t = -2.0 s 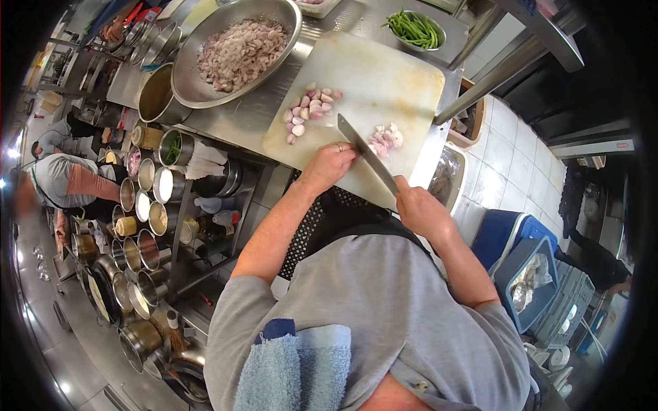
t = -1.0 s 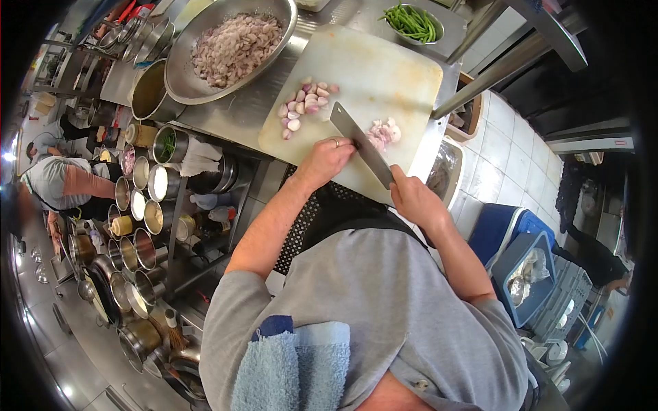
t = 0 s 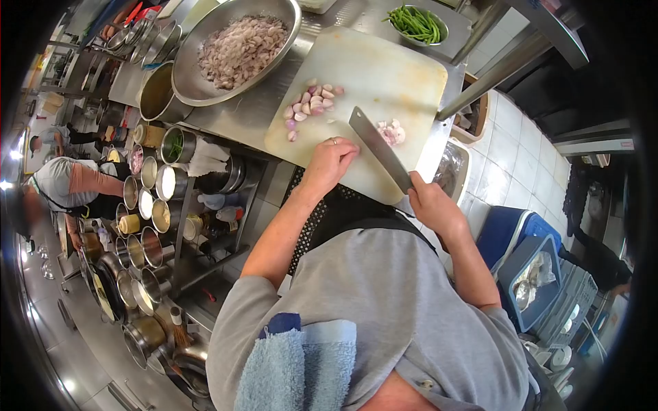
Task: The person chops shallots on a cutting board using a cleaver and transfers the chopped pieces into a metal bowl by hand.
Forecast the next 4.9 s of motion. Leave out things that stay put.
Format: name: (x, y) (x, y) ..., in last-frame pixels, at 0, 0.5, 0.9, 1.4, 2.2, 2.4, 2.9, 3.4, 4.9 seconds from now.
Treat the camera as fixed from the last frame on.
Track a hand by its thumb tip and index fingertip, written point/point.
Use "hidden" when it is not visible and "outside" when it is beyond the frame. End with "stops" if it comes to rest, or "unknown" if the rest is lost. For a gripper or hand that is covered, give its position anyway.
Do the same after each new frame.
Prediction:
peeled shallot piece: (340, 141) (361, 150) (360, 150) (358, 149) hidden hidden hidden hidden hidden
peeled shallot piece: (292, 136) (292, 136) (292, 136) (292, 136) (292, 136) (292, 136) (292, 136) (292, 136) (362, 149)

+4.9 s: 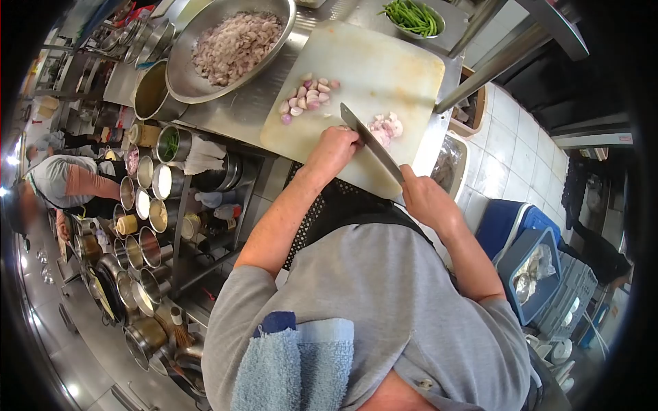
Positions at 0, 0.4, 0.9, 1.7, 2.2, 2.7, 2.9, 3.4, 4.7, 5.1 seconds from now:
cleaver with wooden handle: (377, 149) (377, 152) (375, 151) (380, 149) (376, 150) (374, 149) (375, 151) (389, 140) (402, 139) (432, 145)
small pile of chopped shallots: (387, 128) (387, 128) (387, 128) (387, 128) (387, 128) (387, 128) (387, 128) (387, 128) (379, 136) (373, 133)
left hand: (354, 146)/(358, 143) (355, 146)/(358, 143) (354, 146)/(358, 144) (354, 150)/(358, 144) (349, 145)/(355, 142) (346, 145)/(354, 142) (346, 144)/(353, 140) (344, 138)/(351, 131) (393, 159)/(360, 113) (373, 141)/(330, 120)
right hand: (406, 188)/(408, 177) (408, 191)/(410, 184) (404, 193)/(406, 180) (406, 185)/(408, 173) (408, 191)/(410, 180) (405, 187)/(408, 180) (406, 189)/(409, 182) (418, 184)/(415, 162) (427, 181)/(423, 156) (449, 175)/(444, 170)

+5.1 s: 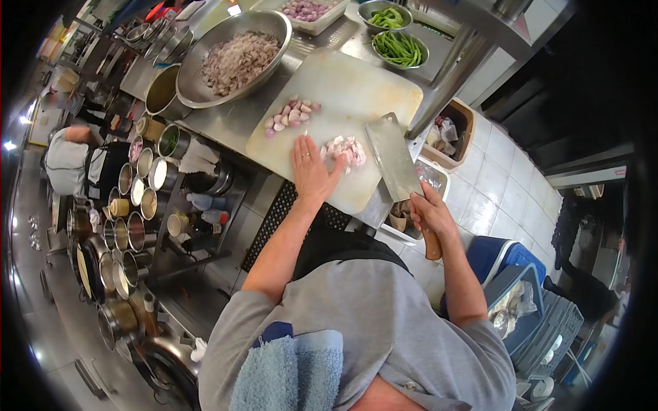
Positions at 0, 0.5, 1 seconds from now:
cleaver with wooden handle: (397, 166) (359, 173) (289, 99)
small pile of chopped shallots: (344, 153) (345, 147) (268, 60)
left hand: (343, 159)/(306, 137) (356, 139)/(338, 124) (272, 55)/(270, 49)
right hand: (411, 196)/(407, 191) (364, 202)/(365, 202) (292, 132)/(294, 131)

